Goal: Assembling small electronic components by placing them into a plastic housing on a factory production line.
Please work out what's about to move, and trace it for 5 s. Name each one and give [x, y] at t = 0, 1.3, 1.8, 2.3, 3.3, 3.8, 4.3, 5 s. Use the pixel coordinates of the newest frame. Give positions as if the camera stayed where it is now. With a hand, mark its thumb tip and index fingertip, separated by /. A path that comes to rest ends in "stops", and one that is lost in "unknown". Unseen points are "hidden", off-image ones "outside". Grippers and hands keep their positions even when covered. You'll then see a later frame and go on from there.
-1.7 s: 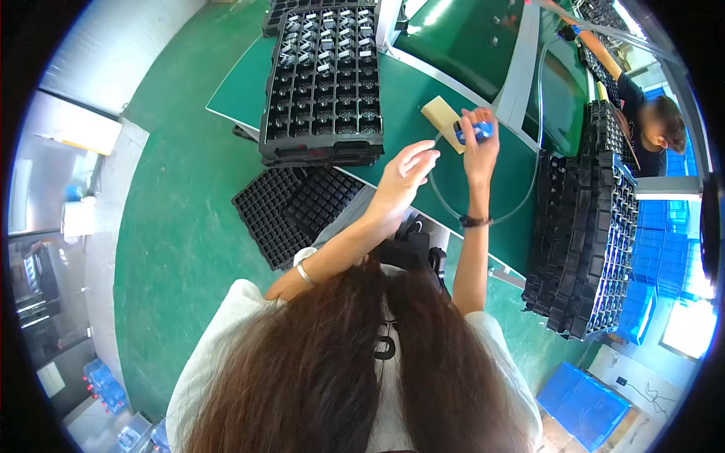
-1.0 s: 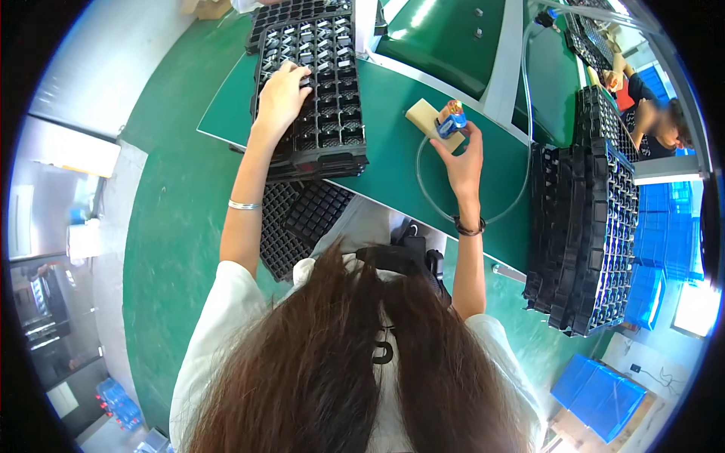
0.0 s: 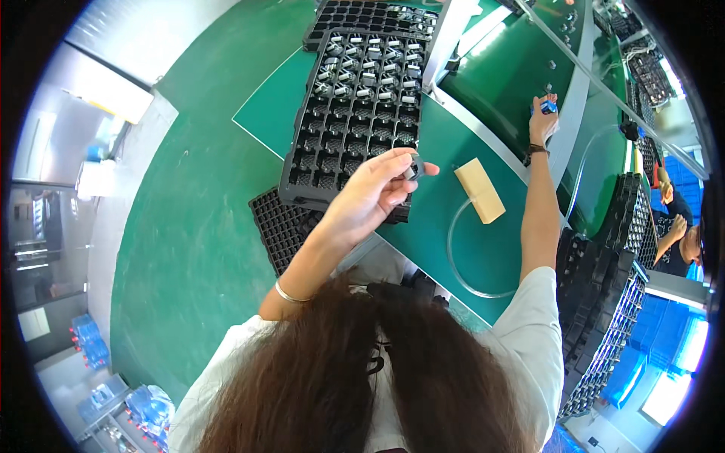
blue and orange handheld tester: [548, 106] [497, 264] [494, 273] [503, 226] [497, 186] [496, 178] [497, 176] [529, 128]
small gray plug component: [412, 169] [472, 268] [468, 277] [481, 225] hidden hidden hidden [514, 130]
left hand: [404, 155]/[419, 153] [467, 256]/[469, 249] [467, 264]/[466, 257] [466, 257]/[461, 227] [420, 245]/[435, 236] [418, 248]/[432, 243] [418, 248]/[431, 240] [410, 98]/[407, 88]
right hand: [535, 97]/[546, 104] [510, 256]/[507, 236] [507, 264]/[499, 247] [501, 219]/[500, 213] [483, 215]/[510, 207] [481, 188]/[495, 194] [481, 185]/[495, 190] [516, 118]/[523, 123]

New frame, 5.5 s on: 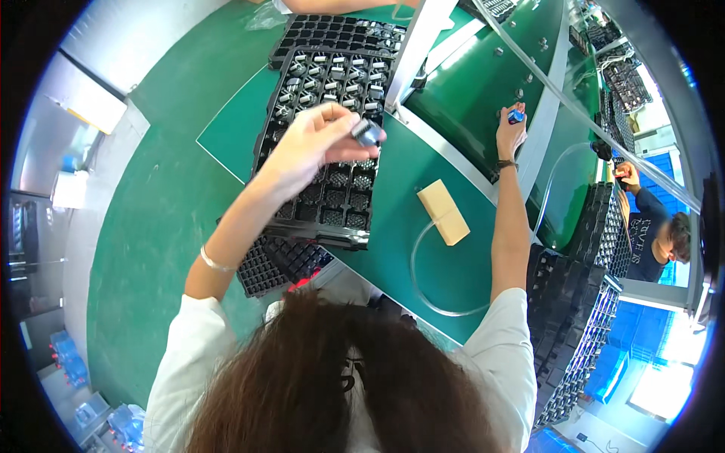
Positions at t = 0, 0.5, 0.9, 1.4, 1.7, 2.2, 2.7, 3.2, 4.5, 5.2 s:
blue and orange handheld tester: [515, 116] [514, 386] outside outside outside [430, 313] [425, 314] [428, 306] [465, 206] [467, 213]
small gray plug component: [366, 133] [354, 271] hidden hidden hidden [396, 314] [395, 306] [407, 309] hidden hidden
left hand: [355, 114]/[361, 126] [348, 254]/[350, 249] unknown
right hand: [505, 108]/[516, 112] [534, 387]/[545, 379] outside outside outside [453, 307]/[437, 286] [433, 313]/[424, 290] [444, 300]/[430, 283] [466, 245]/[492, 226] [452, 220]/[468, 219]

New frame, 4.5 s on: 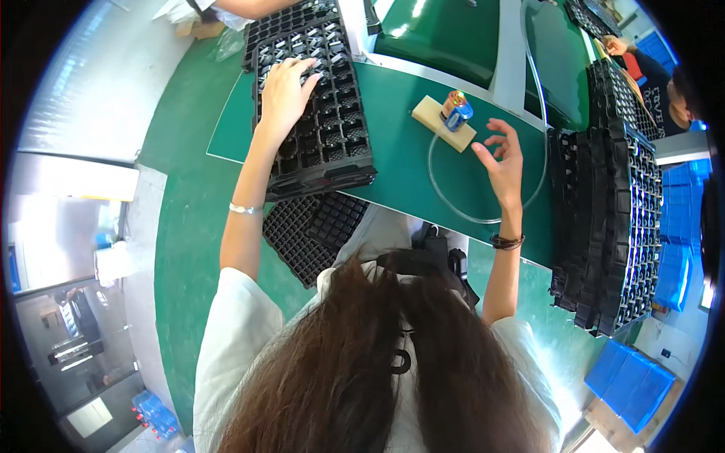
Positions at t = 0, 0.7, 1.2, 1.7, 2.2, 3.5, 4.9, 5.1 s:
blue and orange handheld tester: [457, 111] [463, 118] [457, 114] [492, 39] [505, 35] [475, 135] [482, 56] [490, 36]
small gray plug component: hidden hidden hidden hidden [485, 36] [463, 11] stops
small gray plug component: [317, 71] [322, 72] [357, 120] [421, 196] [413, 177] [449, 140] hidden hidden
left hand: [316, 76]/[312, 63] [321, 76]/[321, 66] [346, 110]/[364, 110] [411, 190]/[432, 183] [408, 182]/[416, 171] [390, 173]/[390, 152] [417, 184]/[434, 178] [422, 193]/[440, 189]
right hand: [474, 147]/[492, 121] [453, 130]/[468, 125] [447, 126]/[464, 122] [477, 38]/[492, 37] [489, 31]/[504, 27] [467, 128]/[467, 130] [465, 52]/[476, 54] [478, 32]/[490, 32]

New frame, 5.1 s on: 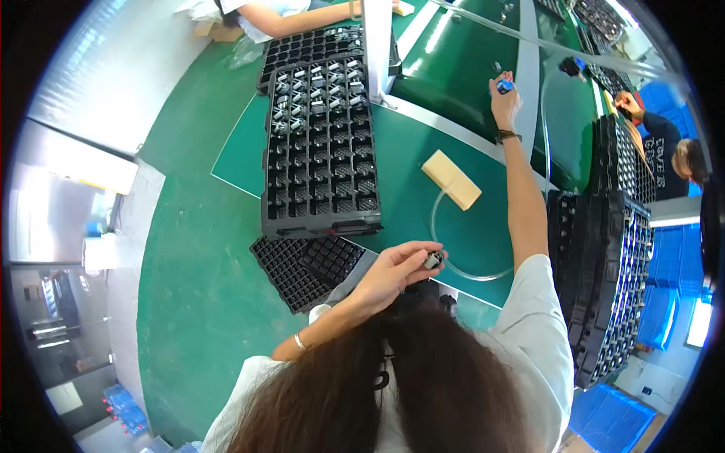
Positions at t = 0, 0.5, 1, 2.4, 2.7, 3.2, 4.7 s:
blue and orange handheld tester: [504, 85] [510, 113] [476, 238] [467, 170] [464, 172] [464, 167] [474, 231]
small gray plug component: [434, 260] [421, 231] [437, 225] hidden hidden hidden [498, 72]
small gray plug component: hidden hidden hidden [290, 121] [294, 118] [350, 171] [444, 229]
left hand: [424, 251]/[441, 248] [415, 231]/[421, 212] [433, 235]/[432, 216] [296, 125]/[290, 113] [301, 120]/[294, 113] [340, 168]/[352, 151] [438, 227]/[443, 211]
right hand: [493, 80]/[504, 81] [517, 102]/[508, 107] [487, 230]/[468, 212] [454, 177]/[473, 160] [462, 207]/[486, 182] [447, 168]/[461, 153] [495, 221]/[474, 205]

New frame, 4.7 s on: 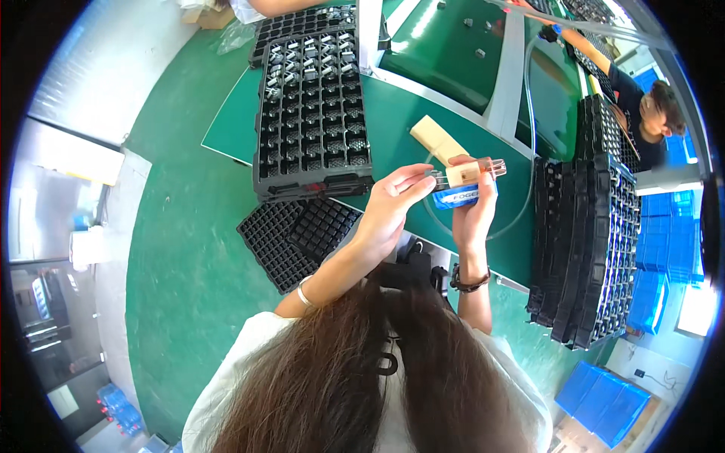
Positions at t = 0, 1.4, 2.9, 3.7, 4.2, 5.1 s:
blue and orange handheld tester: [466, 183] [453, 138] [493, 61] [458, 197] [468, 155] [454, 134]
small gray plug component: [436, 180] hidden hidden [488, 51] stops
small gray plug component: hidden [272, 89] [403, 163] [427, 202] [445, 163] hidden
left hand: [430, 180]/[433, 168] [273, 96]/[271, 86] [392, 178]/[414, 172] [421, 198]/[426, 185] [398, 191]/[400, 173] [328, 71]/[323, 67]
right hand: [485, 173]/[464, 160] [454, 169]/[480, 137] [480, 54]/[489, 57] [462, 188]/[447, 176] [458, 149]/[459, 150] [477, 168]/[491, 154]

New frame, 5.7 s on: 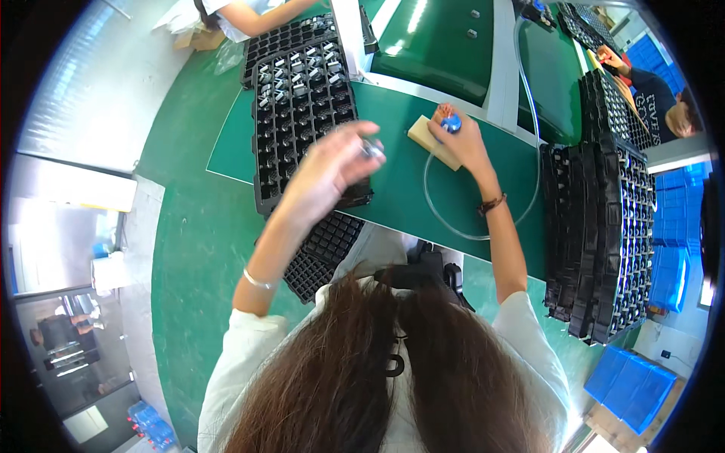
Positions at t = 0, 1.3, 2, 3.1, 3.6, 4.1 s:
blue and orange handheld tester: [449, 120] [464, 168] [466, 153] [447, 139] stops
small gray plug component: [370, 148] [423, 180] [442, 155] hidden hidden hidden
left hand: [355, 138]/[372, 130] [416, 185]/[421, 167] [413, 196]/[405, 168] unknown
right hand: [433, 126]/[444, 115] [474, 155]/[454, 148] [460, 145]/[457, 143] unknown

